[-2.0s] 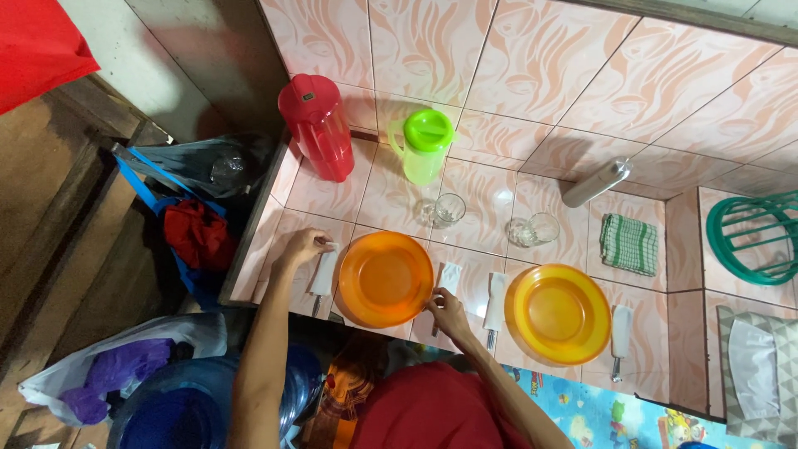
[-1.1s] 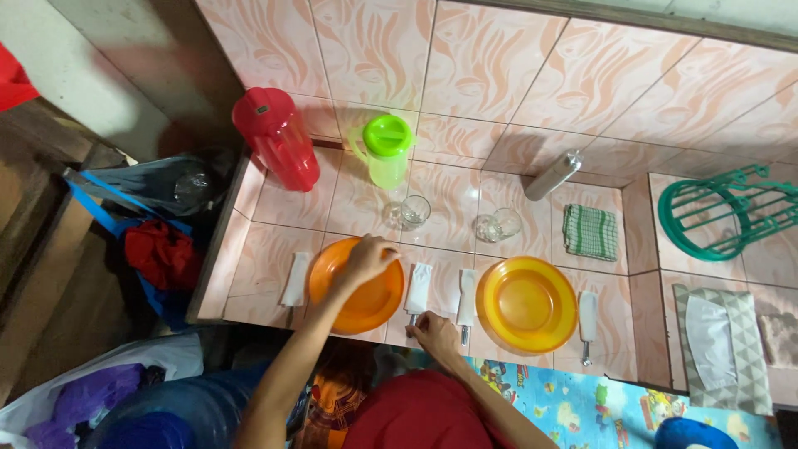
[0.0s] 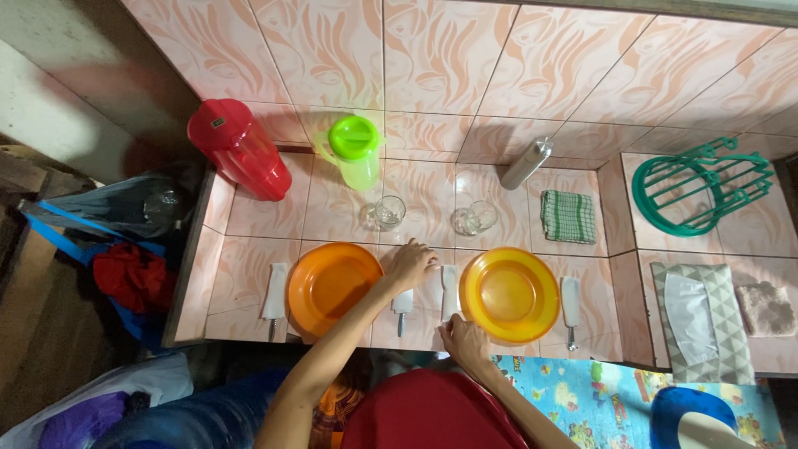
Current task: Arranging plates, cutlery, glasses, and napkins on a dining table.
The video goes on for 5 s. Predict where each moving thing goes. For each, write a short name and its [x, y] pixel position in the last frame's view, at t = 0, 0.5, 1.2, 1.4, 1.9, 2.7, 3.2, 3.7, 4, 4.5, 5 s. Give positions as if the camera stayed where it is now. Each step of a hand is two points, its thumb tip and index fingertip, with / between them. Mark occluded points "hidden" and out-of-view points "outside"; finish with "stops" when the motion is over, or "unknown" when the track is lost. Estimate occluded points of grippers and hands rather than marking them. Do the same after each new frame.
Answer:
left hand: [438, 268]/[434, 260] [453, 271]/[449, 268] [455, 264]/[452, 257] [464, 260]/[462, 255] [480, 265]/[479, 260] [471, 252]/[469, 243] [488, 240]/[471, 209] [491, 233]/[472, 205] [484, 232]/[469, 202] [473, 229]/[457, 206] [414, 227]/[386, 219]
right hand: [440, 327]/[452, 329] [445, 332]/[457, 330] [465, 323]/[476, 330] [531, 291]/[539, 296] [584, 283]/[595, 280] [548, 229]/[559, 208] [538, 232]/[550, 211] [527, 183]/[552, 159] [516, 172]/[535, 152] [511, 172]/[531, 151] [534, 199]/[544, 182]

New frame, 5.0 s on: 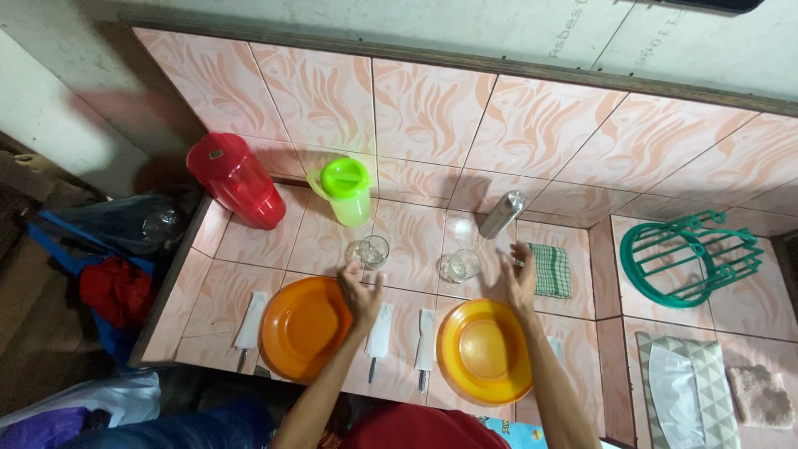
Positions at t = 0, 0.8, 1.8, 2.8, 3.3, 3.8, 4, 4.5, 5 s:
napkin-wrapped cutlery: [556, 354] [556, 354] [556, 354] [556, 354] [556, 354] [556, 354] [556, 354] [549, 373] [558, 372]
left hand: [384, 271]/[359, 260] [307, 282]/[306, 274] [342, 268]/[329, 248] [380, 270]/[351, 236] [442, 329]/[441, 313] [447, 337]/[449, 321] [446, 335]/[445, 319] [428, 308]/[429, 300] [429, 307]/[429, 302]
right hand: [506, 256]/[519, 240] [506, 308]/[505, 300] [487, 293]/[496, 279] [451, 283]/[471, 253] [511, 311]/[510, 298] [519, 313]/[513, 305] [548, 323]/[552, 320] [544, 370]/[559, 368] [553, 367]/[566, 369]

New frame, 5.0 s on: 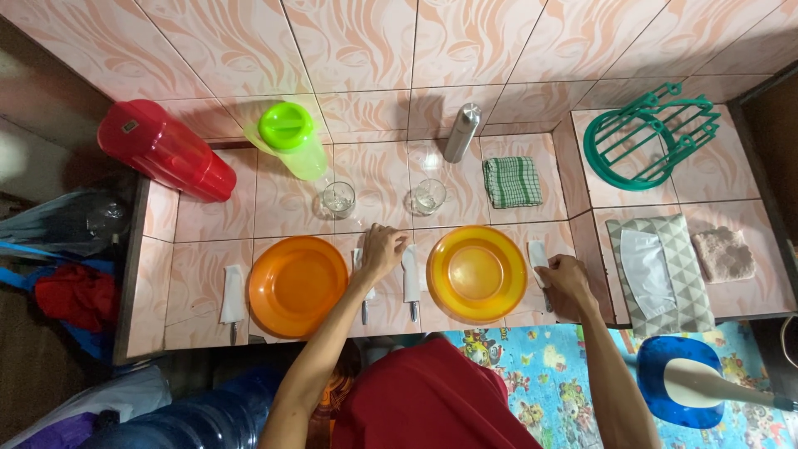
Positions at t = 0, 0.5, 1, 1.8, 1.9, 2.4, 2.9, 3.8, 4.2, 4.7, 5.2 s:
left hand: [408, 242]/[406, 237] [412, 250]/[410, 243] [411, 250]/[411, 243] [431, 260]/[430, 251] [431, 260]/[432, 249] [444, 217]/[412, 187] [439, 209]/[414, 184] [436, 208]/[408, 181] [426, 218]/[395, 193] [324, 228]/[294, 214] [253, 247]/[250, 241]
right hand: [536, 269]/[548, 268] [537, 267]/[550, 267] [542, 265]/[557, 257] [521, 257]/[524, 244] [520, 257]/[524, 245] [522, 252]/[527, 242] [524, 246]/[528, 242] [526, 246]/[532, 243] [533, 237]/[536, 230] [470, 227]/[473, 217] [402, 256]/[403, 248]

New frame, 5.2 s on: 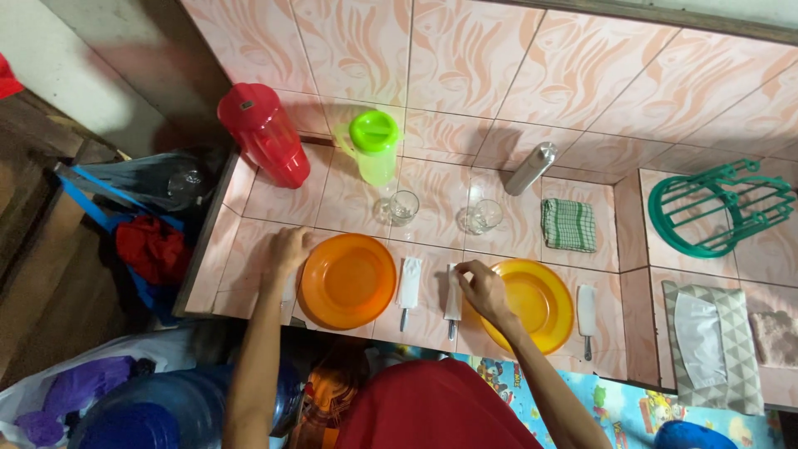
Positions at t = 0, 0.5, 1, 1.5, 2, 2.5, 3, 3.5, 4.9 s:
napkin-wrapped cutlery: [408, 289] [408, 289] [408, 289] [408, 289] [403, 289] [405, 291] [405, 288] [416, 275] [416, 275]
left hand: [313, 235]/[312, 229] [291, 248]/[289, 241] [295, 250]/[290, 246] [306, 215]/[307, 207] [412, 259]/[413, 254] [415, 268]/[412, 260] [414, 264]/[413, 255] [444, 268]/[443, 260] [461, 287]/[459, 264]
right hand: [457, 274]/[458, 267] [444, 282]/[444, 275] [452, 282]/[454, 277] [423, 311]/[424, 308] [397, 330]/[409, 333] [398, 330]/[411, 333] [398, 328]/[410, 334] [444, 332]/[455, 337] [455, 337]/[465, 343]

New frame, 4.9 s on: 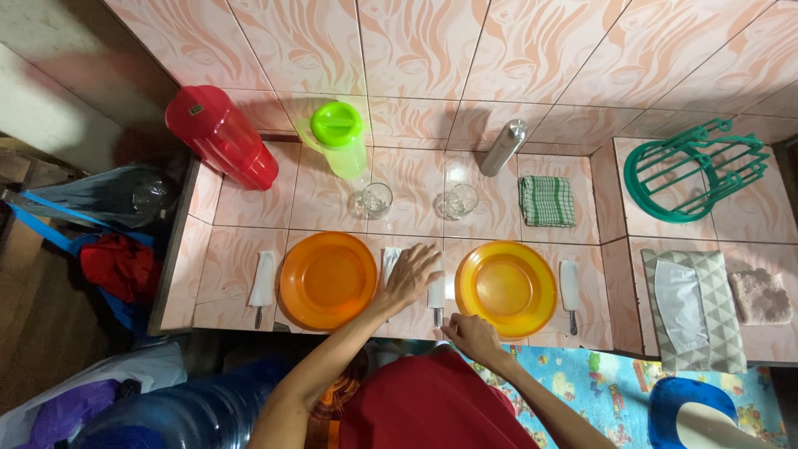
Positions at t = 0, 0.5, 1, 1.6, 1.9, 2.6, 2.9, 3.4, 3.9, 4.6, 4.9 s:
left hand: [444, 275]/[440, 251] [450, 236]/[446, 214] [470, 190]/[470, 162] [504, 159]/[507, 130] [504, 156]/[505, 128] [475, 127]/[465, 110] [480, 121]/[472, 106] [498, 147]/[518, 117] [491, 156]/[520, 125] stops
right hand: [442, 326]/[453, 330] [502, 256]/[509, 267] [529, 240]/[531, 251] [526, 211]/[529, 219] [521, 201]/[523, 199] [497, 179]/[519, 151] [493, 175]/[518, 144] [492, 170]/[509, 150] [493, 169]/[516, 146] stops

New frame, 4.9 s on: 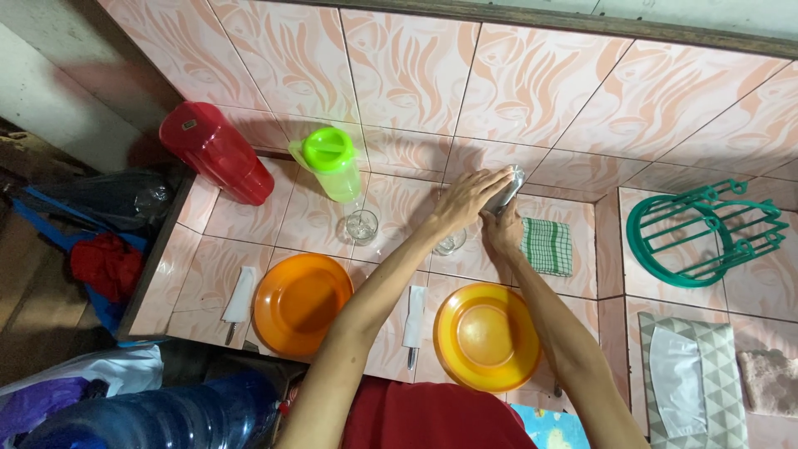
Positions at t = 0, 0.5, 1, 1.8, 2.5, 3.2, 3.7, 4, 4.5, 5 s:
left hand: [478, 195]/[509, 173] [480, 197]/[514, 175] [479, 192]/[496, 170] [527, 283]/[534, 261] [522, 279]/[527, 256] [425, 244]/[422, 232] [422, 234]/[429, 230] [428, 233]/[435, 229] [440, 279]/[438, 280] [445, 303]/[448, 293]
right hand: [481, 211]/[510, 194] [485, 213]/[509, 196] [556, 232]/[563, 218] [563, 269]/[580, 256] [542, 252]/[542, 233] [530, 247]/[535, 231] [456, 254]/[461, 237] [455, 258]/[461, 238] [507, 283]/[512, 271] [529, 320]/[525, 307]

